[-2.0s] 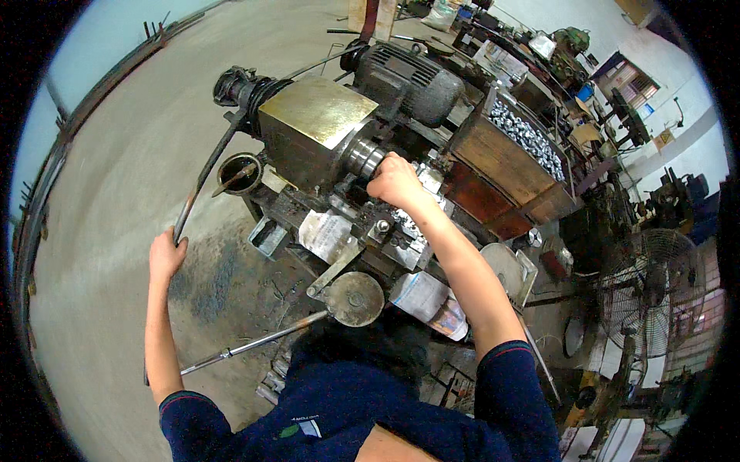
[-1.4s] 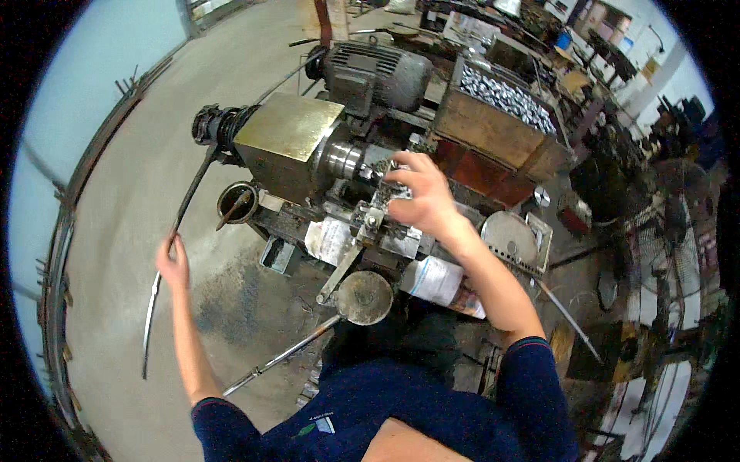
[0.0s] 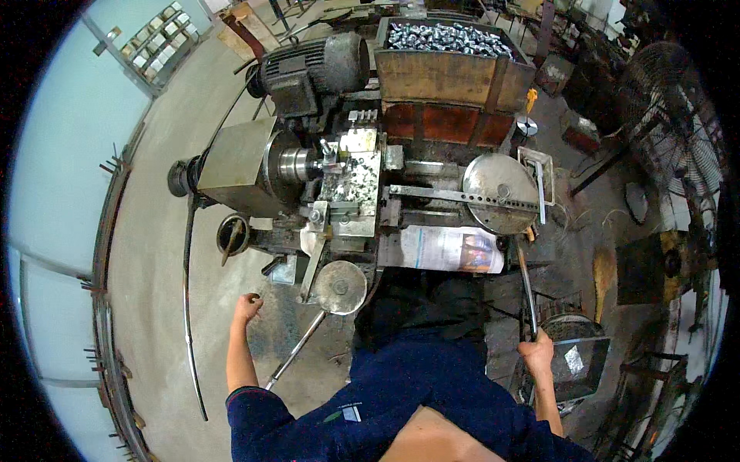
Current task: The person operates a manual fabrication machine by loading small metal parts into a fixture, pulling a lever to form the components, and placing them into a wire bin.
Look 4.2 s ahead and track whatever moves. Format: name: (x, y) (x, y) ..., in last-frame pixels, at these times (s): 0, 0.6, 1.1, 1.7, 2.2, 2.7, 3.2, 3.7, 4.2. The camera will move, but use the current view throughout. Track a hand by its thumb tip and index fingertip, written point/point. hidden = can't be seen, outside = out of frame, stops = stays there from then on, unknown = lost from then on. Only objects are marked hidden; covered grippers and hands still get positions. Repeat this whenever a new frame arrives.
long curved clamping lever: (186, 289) (186, 289) (186, 289) (186, 289) (203, 291) (200, 278) (200, 276) (195, 266) (192, 246)
steel feed lever on round disc: (530, 300) (593, 258) stops
small black switch handle: (271, 267) (267, 267) (287, 262) hidden hidden hidden hidden hidden hidden
left hand: (261, 301)/(259, 297) (264, 275)/(259, 269) (292, 269)/(281, 270) (223, 268)/(220, 260) (214, 308)/(207, 317) (212, 287)/(212, 290) (210, 285)/(210, 288) (203, 272)/(207, 271) (201, 271)/(206, 270)
right hand: (525, 344)/(531, 338) (591, 268)/(604, 257) (555, 300)/(563, 285) (357, 193)/(346, 173) (313, 191)/(311, 177) (333, 165)/(340, 149) (444, 100)/(441, 74) (578, 274)/(583, 254) (545, 386)/(546, 383)

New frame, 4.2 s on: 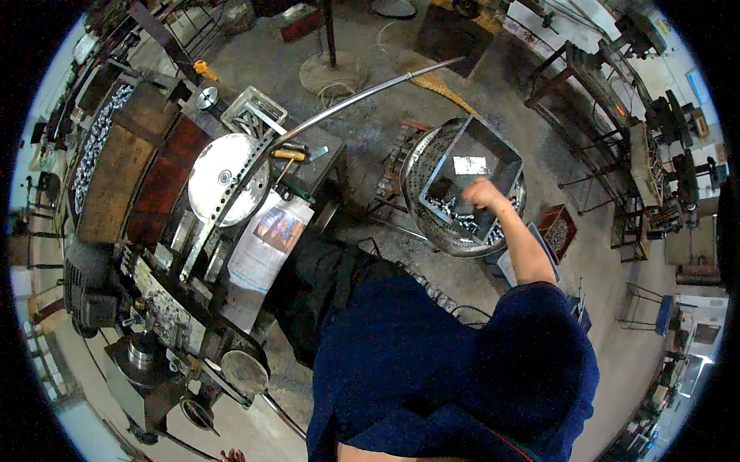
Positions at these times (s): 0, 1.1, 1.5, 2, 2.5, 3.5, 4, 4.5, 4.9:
long curved clamping lever: (199, 453) (214, 459) outside outside outside outside outside outside outside
small shiny metal part: hidden (454, 159) (267, 252) (247, 294) (209, 328) (149, 305) (144, 317) (150, 326) (150, 326)
left hand: (221, 456)/(223, 450) (235, 450)/(230, 455) (208, 352)/(213, 333) (228, 340)/(232, 326) (194, 368)/(198, 361) (254, 457)/outside outside (248, 387)/(241, 389) (241, 401)/(236, 402)
right hand: (475, 199)/(472, 197) (454, 165)/(456, 165) (297, 268)/(262, 279) (277, 341)/(242, 347) (232, 367)/(214, 371) (152, 338)/(148, 328) (142, 349)/(133, 346) (275, 181)/(261, 173) (386, 98)/(380, 81)

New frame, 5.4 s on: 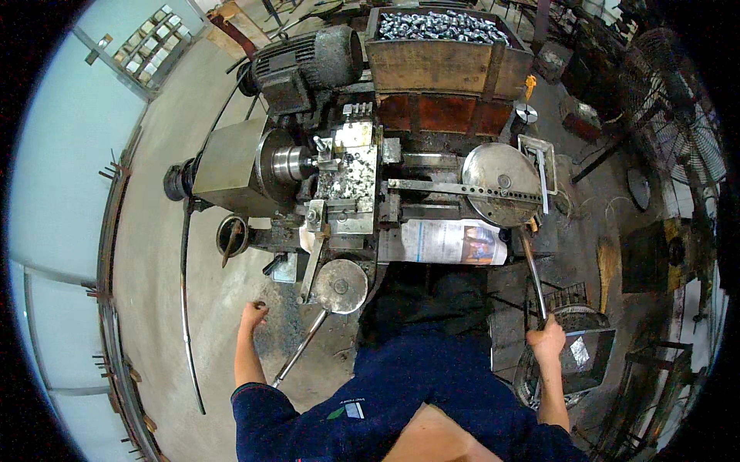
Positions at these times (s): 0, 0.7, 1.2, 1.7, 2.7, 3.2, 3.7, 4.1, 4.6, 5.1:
long curved clamping lever: (183, 295) (183, 295) (183, 295) (183, 295) (193, 311) (193, 307) (187, 290) (191, 277) (231, 272) (231, 272)
steel feed lever on round disc: (538, 291) (581, 265) (599, 255) stops
left hand: (266, 308)/(265, 304) (263, 277)/(258, 271) (287, 265)/(277, 273) (267, 270)/(260, 265) (216, 312)/(213, 321) (222, 319)/(215, 322) (216, 300)/(215, 300) (215, 292)/(217, 291) (218, 290)/(223, 287) (209, 301)/(215, 294)
right hand: (536, 332)/(549, 320) (589, 281)/(601, 268) (570, 286)/(585, 265) (440, 198)/(431, 170) (315, 181)/(315, 170) (310, 174)/(316, 162) (433, 71)/(423, 38) (547, 223)/(547, 201) (559, 379)/(561, 379) (539, 380)/(542, 383)

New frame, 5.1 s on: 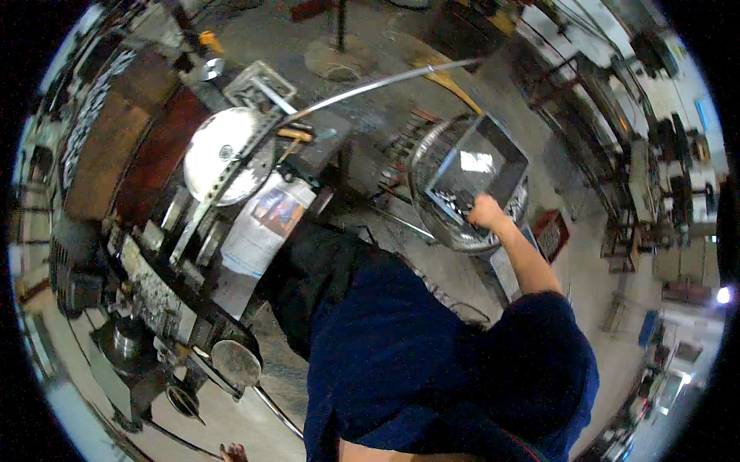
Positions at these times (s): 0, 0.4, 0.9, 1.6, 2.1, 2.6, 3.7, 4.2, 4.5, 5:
long curved clamping lever: (191, 446) outside outside outside outside outside outside outside outside outside
steel feed lever on round disc: (382, 82) (382, 82) (382, 82) (382, 82) (382, 82) (375, 84) (363, 159) (375, 85) (386, 82) (386, 82)
small shiny metal part: (472, 215) (486, 181) (113, 314) (125, 315) (127, 322) stops
left hand: (224, 454)/(222, 445) (224, 448)/(225, 443) (242, 448)/(239, 453) outside (217, 455)/(212, 458) (228, 381)/(221, 380) (247, 392)/(242, 390) (226, 375)/(219, 379) (238, 367)/(233, 374) (198, 456)/(197, 458)
right hand: (473, 214)/(477, 213) (480, 184)/(478, 179) (152, 313)/(134, 310) (134, 324)/(130, 310) (140, 302)/(127, 301) (357, 90)/(349, 76) (418, 177)/(422, 167) (374, 114)/(364, 85) (349, 144)/(339, 126) (150, 312)/(136, 309)

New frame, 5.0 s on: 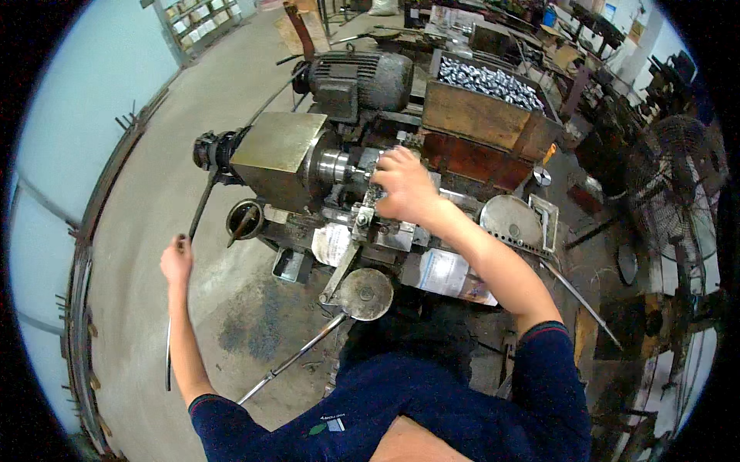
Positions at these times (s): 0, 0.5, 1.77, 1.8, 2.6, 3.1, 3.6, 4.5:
long curved clamping lever: (184, 260) (184, 274) (203, 265) (202, 264) (215, 221) (215, 221) (201, 240) (205, 281)
small shiny metal part: (360, 171) (344, 170) hidden hidden hidden hidden hidden hidden
small shiny metal part: hidden hidden hidden hidden hidden (509, 419) (547, 391) (353, 168)
left hand: (189, 245)/(183, 243) (178, 277)/(183, 290) (210, 289)/(206, 293) (209, 290)/(205, 294) (224, 252)/(228, 251) (219, 253)/(223, 252) (206, 249)/(210, 250) (215, 303)/(208, 305)
right hand: (385, 201)/(381, 185) (351, 191)/(352, 183) (531, 105)/(535, 95) (531, 106)/(534, 96) (544, 405)/(545, 407) (509, 422)/(512, 423) (549, 396)/(545, 394) (357, 186)/(359, 177)

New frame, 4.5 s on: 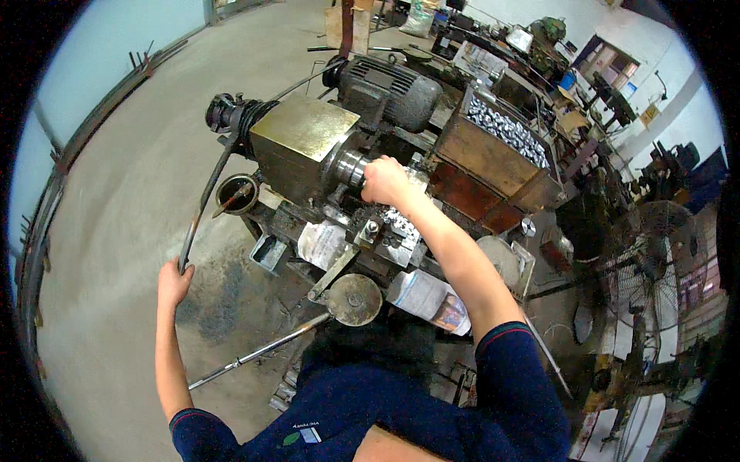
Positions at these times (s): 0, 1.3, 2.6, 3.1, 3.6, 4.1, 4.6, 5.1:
long curved clamping lever: (188, 243) (165, 229) (165, 229) (165, 229) (165, 229) (170, 213) (188, 227) (193, 222)
steel feed lever on round disc: (546, 350) (546, 350) (482, 368) (540, 349) (551, 351) stops
sliding lathe tool carriage: (399, 225) (399, 225) (386, 211) (393, 213) (408, 210) stops
small shiny metal part: (369, 174) (367, 179) (367, 179) (367, 179) (367, 179) (367, 179) (354, 171) (533, 158)
left hand: (190, 268)/(182, 268) (258, 255)/(251, 244) (238, 274)/(237, 267) (252, 245)/(247, 233) (262, 256)/(252, 250) (190, 201)/(185, 194) (188, 255)/(177, 262) (192, 258)/(192, 257)
right hand: (372, 193)/(375, 184) (492, 253)/(490, 239) (464, 411)/(468, 410) (536, 362)/(549, 352) (520, 356)/(532, 343) (408, 217)/(410, 200) (363, 199)/(363, 186) (535, 164)/(538, 163)

